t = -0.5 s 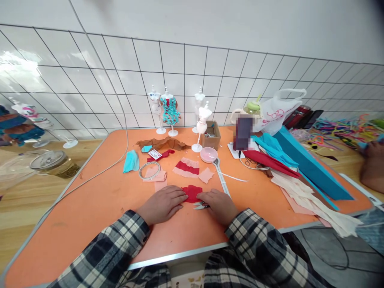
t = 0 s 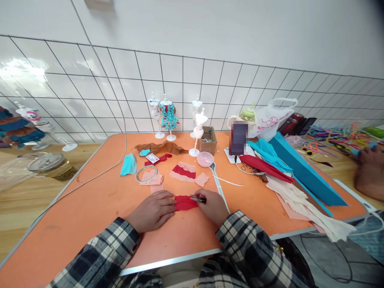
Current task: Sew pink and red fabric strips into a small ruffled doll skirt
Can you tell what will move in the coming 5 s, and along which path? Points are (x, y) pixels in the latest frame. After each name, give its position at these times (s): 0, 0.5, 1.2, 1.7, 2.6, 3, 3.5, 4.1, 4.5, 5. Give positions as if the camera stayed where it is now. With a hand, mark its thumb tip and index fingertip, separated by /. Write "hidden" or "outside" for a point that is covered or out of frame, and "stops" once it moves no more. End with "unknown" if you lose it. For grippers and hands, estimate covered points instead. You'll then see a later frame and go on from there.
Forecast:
black thread snips: (197, 198) (194, 220) (207, 186) (189, 180) (194, 189) (194, 189) (194, 189) (194, 189) (194, 189) (193, 181)
white double-sided tape strip: (229, 182) (229, 182) (229, 182) (229, 182) (229, 182) (229, 182) (222, 179) (198, 173) (201, 187) (193, 177)
left hand: (173, 212)/(177, 212) (171, 216)/(177, 213) (172, 218)/(178, 214) (172, 223)/(177, 214) (171, 218)/(176, 209) (167, 217)/(174, 208) (166, 214)/(172, 208) (183, 217)/(188, 208) (189, 233)/(191, 209) (189, 232)/(191, 211)
right hand: (197, 199)/(193, 198) (202, 213)/(189, 204) (205, 191)/(204, 182) (188, 184)/(186, 180) (195, 189)/(193, 184) (233, 181)/(232, 179) (229, 182)/(229, 184) (201, 185)/(199, 175) (202, 197)/(195, 178) (195, 197)/(192, 175)

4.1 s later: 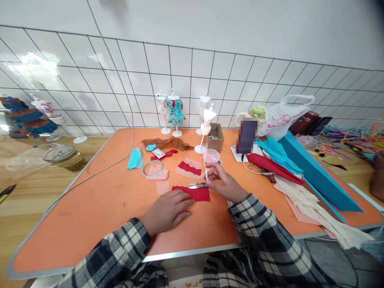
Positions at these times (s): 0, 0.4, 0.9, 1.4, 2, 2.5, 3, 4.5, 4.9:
black thread snips: (198, 186) (198, 186) (199, 177) (194, 179) stops
white double-sided tape strip: (206, 170) (207, 185) (200, 174) (190, 189) (190, 196) (182, 190) (178, 188) (178, 184) (178, 180)
left hand: (188, 212)/(193, 203) (193, 228)/(196, 205) (193, 227)/(195, 206) (167, 187)/(174, 175) (182, 195)/(180, 197) (168, 192)/(165, 194) (163, 188)/(165, 186) (172, 187)/(170, 186) (182, 209)/(185, 201)
right hand: (207, 182)/(205, 172) (207, 194)/(201, 174) (200, 193)/(198, 172) (201, 194)/(205, 195) (198, 199)/(200, 197) (190, 191)/(193, 189) (189, 191)/(190, 191) (193, 185)/(194, 186) (189, 187)/(193, 186)

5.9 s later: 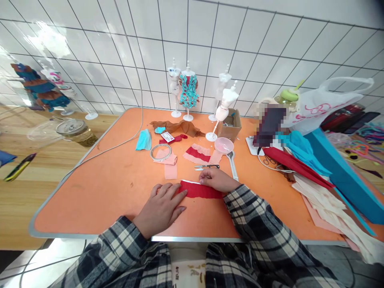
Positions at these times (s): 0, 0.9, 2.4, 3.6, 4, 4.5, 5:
white double-sided tape strip: (191, 182) (192, 183) (194, 183) (200, 184) (200, 183) (202, 185) (198, 182)
left hand: (184, 205)/(186, 193) (184, 205)/(186, 194) (185, 203)/(186, 187) (186, 205)/(188, 187) (187, 205)/(187, 187) (183, 206)/(189, 186) (195, 196)/(201, 165)
right hand: (201, 183)/(202, 184) (202, 182)/(204, 184) (205, 183)/(204, 184) (213, 185)/(216, 182) (214, 184)/(219, 183) (216, 183)/(216, 181) (211, 189)/(205, 189)

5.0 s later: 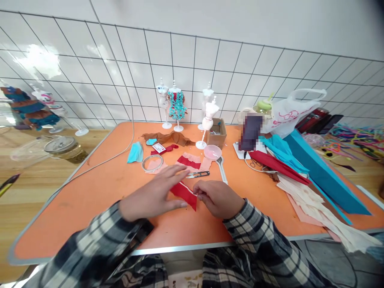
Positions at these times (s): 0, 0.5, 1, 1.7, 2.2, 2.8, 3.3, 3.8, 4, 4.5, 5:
red fabric strip: (185, 194) (179, 184) (177, 182) (184, 187) (185, 187) (186, 189) (186, 189) (186, 186) (183, 188) (183, 193) (193, 177)
black thread snips: (199, 174) (197, 174) (197, 169) (194, 175) (194, 175) (197, 173) (200, 172) (229, 177) (228, 176) (233, 178) (233, 178)
white double-sided tape strip: (188, 189) (188, 171) (174, 176) (188, 174) (189, 174) (191, 175) (189, 178) (186, 173) (187, 172) (185, 175) (193, 169)
left hand: (185, 203)/(190, 173) (190, 175)/(188, 177) (184, 172)/(184, 169) (191, 178)/(189, 183) (191, 177)/(190, 180) (193, 178)/(192, 181) (193, 178)/(191, 181) (192, 176)/(188, 177) (192, 176)/(190, 173) (191, 180)/(184, 169) (182, 180)/(178, 183)
right hand: (201, 195)/(196, 196) (205, 173)/(202, 172) (206, 172)/(202, 171) (195, 176)/(196, 183) (194, 177)/(197, 186) (192, 178)/(194, 187) (201, 174)/(201, 183) (227, 179)/(230, 177) (225, 177)/(227, 175) (186, 176)/(187, 177) (207, 164)/(210, 166)

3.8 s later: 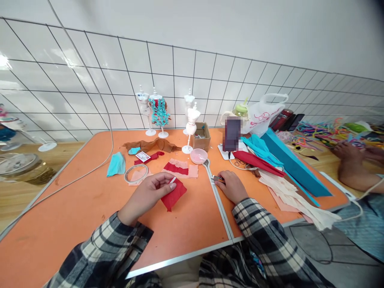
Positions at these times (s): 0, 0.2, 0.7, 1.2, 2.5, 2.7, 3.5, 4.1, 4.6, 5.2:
red fabric strip: (173, 194) (171, 197) (171, 202) (181, 184) (181, 185) (173, 191) (176, 194) (173, 197) (176, 195) (177, 198)
white double-sided tape strip: (173, 181) (174, 180) (172, 184) (181, 175) (178, 178) (170, 183) (171, 186) (171, 189) stops
left hand: (179, 184)/(175, 184) (179, 184)/(177, 180) (179, 187)/(171, 177) (169, 189)/(166, 193) (167, 185)/(165, 188) (171, 186)/(169, 191) (175, 188)/(175, 194) unknown
right hand: (216, 181)/(218, 179) (214, 179)/(215, 177) (173, 184)/(175, 185) (194, 169)/(197, 170) (196, 169)/(199, 158) (177, 184)/(173, 185) (175, 187)/(173, 189) (173, 190)/(171, 191) (175, 187)/(172, 185) (176, 190)/(175, 192)

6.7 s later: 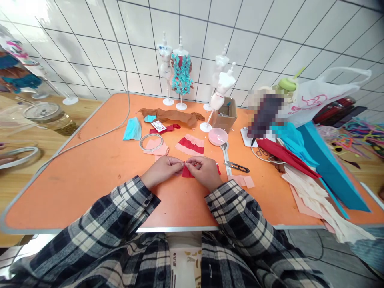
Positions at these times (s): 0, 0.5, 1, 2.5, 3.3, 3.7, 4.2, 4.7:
red fabric strip: (187, 172) (187, 172) (175, 174) (154, 187) (157, 183) (161, 183) (171, 185) (175, 184)
white double-sided tape strip: (185, 162) (185, 163) (183, 164) (211, 136) hidden hidden hidden hidden
left hand: (187, 166)/(183, 173) (186, 166)/(183, 171) (162, 176)/(159, 177) (132, 180)/(131, 188) (135, 178)/(137, 182) (139, 177)/(141, 173) (141, 188)/(150, 181) (166, 208)/(174, 188)
right hand: (187, 164)/(186, 165) (189, 163)/(191, 164) (193, 161)/(195, 162) (217, 133)/(221, 137) (233, 107)/(230, 104) (196, 154)/(195, 150) (188, 199)/(187, 191) (222, 182)/(215, 176)

